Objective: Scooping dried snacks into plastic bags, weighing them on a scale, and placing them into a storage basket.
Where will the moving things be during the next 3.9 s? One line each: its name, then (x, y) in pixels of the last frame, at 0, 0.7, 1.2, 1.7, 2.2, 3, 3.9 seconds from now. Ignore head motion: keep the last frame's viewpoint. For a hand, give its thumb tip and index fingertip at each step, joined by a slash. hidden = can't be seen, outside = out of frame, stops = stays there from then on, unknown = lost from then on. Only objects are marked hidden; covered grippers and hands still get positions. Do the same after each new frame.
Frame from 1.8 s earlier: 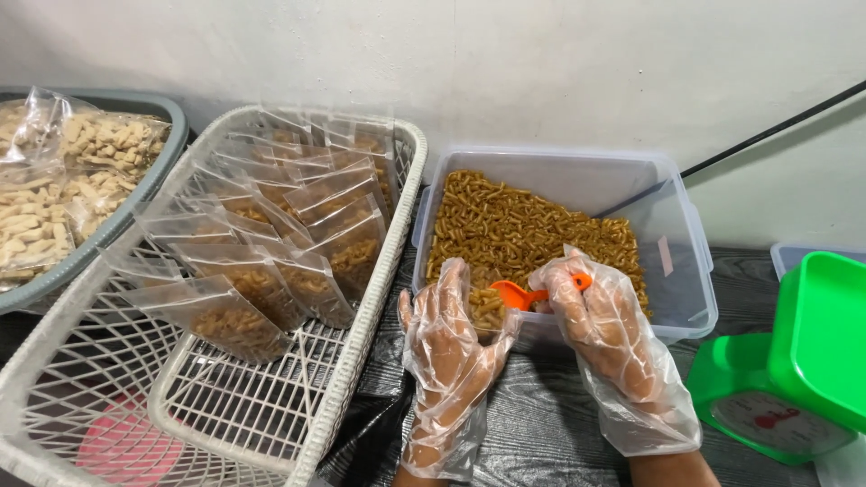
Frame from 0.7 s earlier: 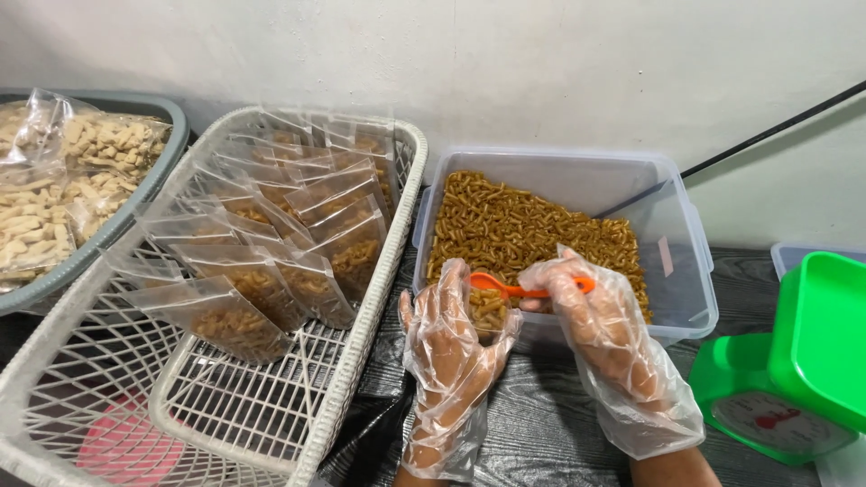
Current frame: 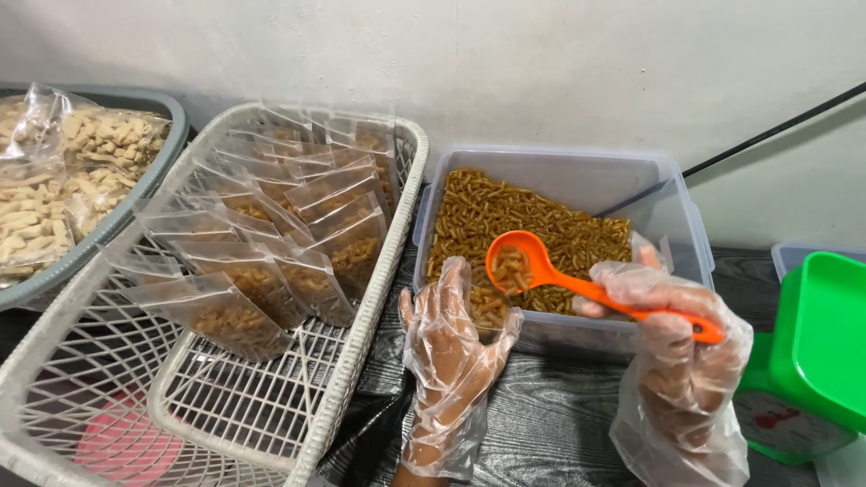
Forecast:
orange plastic scoop: (563, 280) (529, 282) (551, 261) (538, 269) (538, 275) (539, 266) (539, 266)
left hand: (513, 309)/(456, 259) (515, 311)/(457, 259) (515, 310)/(457, 259) (514, 311)/(458, 258) (522, 310)/(461, 253) (525, 300)/(469, 241) (536, 321)/(459, 263)
right hand: (666, 322)/(629, 299) (558, 376)/(570, 321) (609, 292)/(595, 286) (561, 268)/(542, 273) (535, 303)/(539, 278) (490, 329)/(484, 297) (534, 338)/(533, 300)

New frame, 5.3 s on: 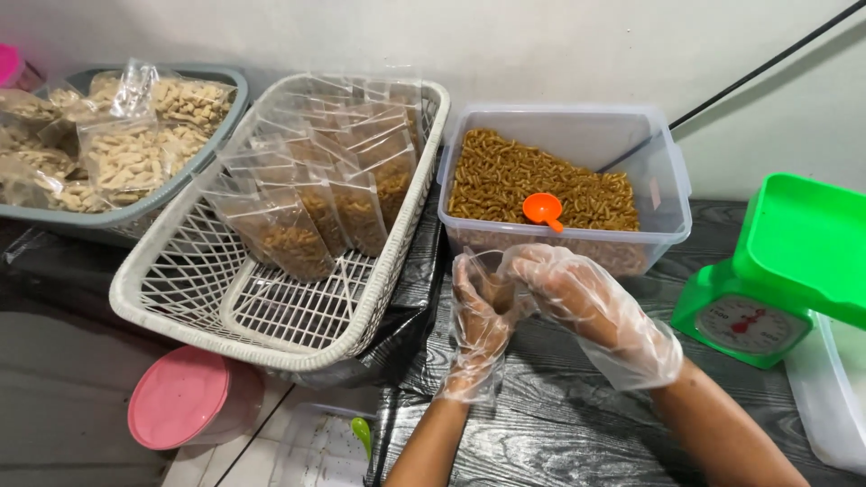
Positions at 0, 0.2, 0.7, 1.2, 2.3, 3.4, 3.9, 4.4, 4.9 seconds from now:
orange plastic scoop: (545, 212) (545, 212) (545, 212) (524, 203) (517, 196) (514, 219) (520, 186) (484, 196) (525, 200)
clear plastic snack bag: (495, 284) (495, 282) (487, 277) (484, 278) (477, 271) stops
left hand: (530, 295)/(461, 253) (525, 299)/(469, 261) (510, 295)/(460, 270) (503, 289)/(457, 270) (498, 284)/(449, 262) (494, 299)/(454, 267) stops
right hand: (523, 289)/(508, 285) (520, 279)/(504, 265) (534, 256)/(533, 197) (516, 180)/(510, 192) (517, 170)/(515, 183) (537, 253)/(500, 256) (519, 189)/(513, 186) (482, 187)/(480, 191) (551, 194)/(531, 194)

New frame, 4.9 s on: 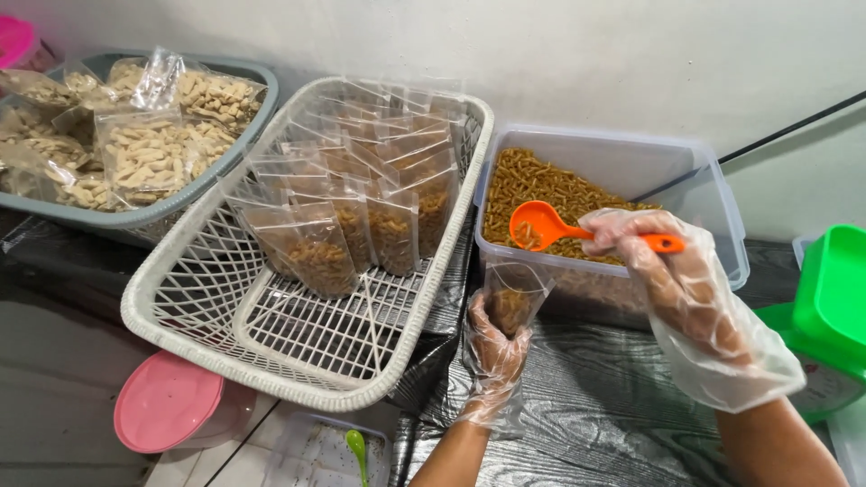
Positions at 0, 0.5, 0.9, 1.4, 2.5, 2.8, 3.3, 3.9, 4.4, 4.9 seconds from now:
orange plastic scoop: (566, 230) (547, 251) (548, 193) (509, 211) (559, 246) (549, 249) (532, 202) (548, 229) (563, 239) (544, 251)
right hand: (630, 241)/(603, 238) (600, 330)/(584, 306) (559, 196)/(551, 193) (536, 211)/(525, 212) (642, 316)/(590, 283) (604, 309)/(572, 297) (552, 205)/(541, 205) (603, 215)/(585, 220) (629, 263)/(602, 258) (605, 323)/(570, 309)

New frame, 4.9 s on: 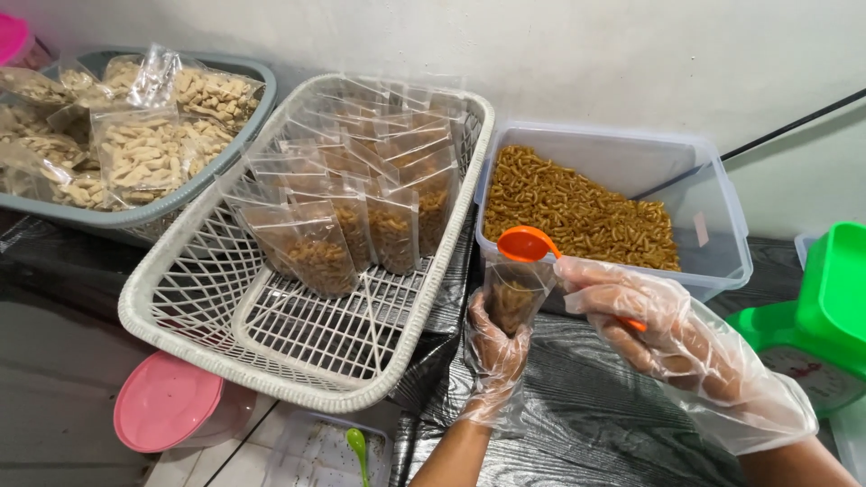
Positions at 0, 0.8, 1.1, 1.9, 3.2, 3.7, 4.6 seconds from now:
orange plastic scoop: (545, 249) (522, 234) (532, 236) (562, 236) (538, 238) (545, 229) (564, 241)
right hand: (608, 323)/(572, 308) (544, 238)/(535, 239) (560, 228)/(553, 233) (635, 265)/(606, 259) (561, 232)/(553, 236) (591, 206)/(579, 217) (633, 264)/(610, 261)

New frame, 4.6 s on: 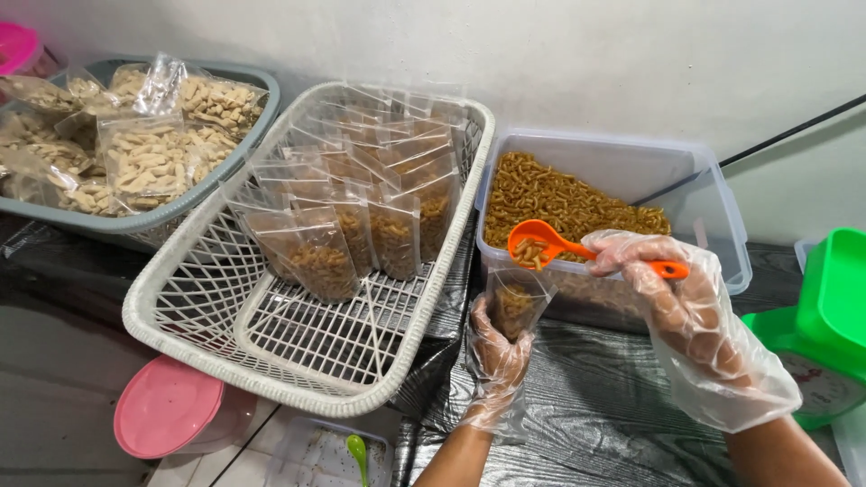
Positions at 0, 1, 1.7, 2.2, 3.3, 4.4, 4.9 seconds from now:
orange plastic scoop: (566, 246) (584, 236) (607, 251) (618, 252) stops
clear plastic snack bag: (514, 303) (519, 302) (521, 302) (522, 303) (574, 342) (667, 386) (662, 376)
left hand: (522, 337)/(484, 296) (524, 335)/(486, 296) (523, 332)/(483, 297) (526, 338)/(482, 298) (546, 335)/(554, 333) (626, 374)/(624, 386) (593, 396)/(582, 385)
right hand: (634, 269)/(611, 266) (645, 290)/(614, 275) (607, 266)/(606, 259) (579, 336)/(573, 325) (586, 352)/(587, 345) (634, 404)/(643, 346) (678, 383)/(671, 352)

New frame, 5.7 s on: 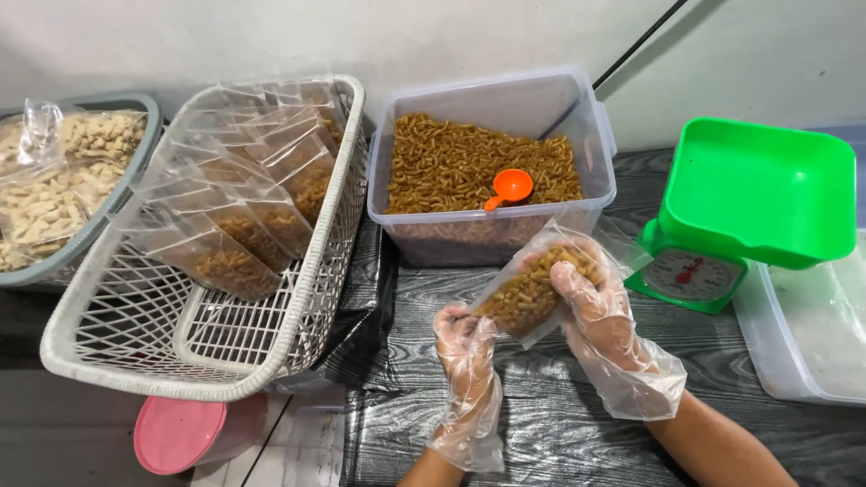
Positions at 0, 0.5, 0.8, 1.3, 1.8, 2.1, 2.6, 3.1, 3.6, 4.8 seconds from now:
left hand: (489, 322)/(464, 314) (494, 321)/(466, 297) (497, 325)/(466, 312) (502, 342)/(472, 303) (530, 347)/(483, 308) (514, 344)/(471, 317) (490, 331)/(495, 305) (482, 322)/(495, 303) (476, 326)/(487, 321) (517, 347)/(497, 317)
right hand: (557, 268)/(547, 249) (565, 266)/(559, 244) (563, 270)/(559, 247) (565, 259)/(563, 241) (573, 258)/(574, 239) (569, 254)/(569, 242) (556, 266)/(560, 248) (550, 272)/(558, 252) (553, 268)/(559, 246) (562, 277)/(562, 243)

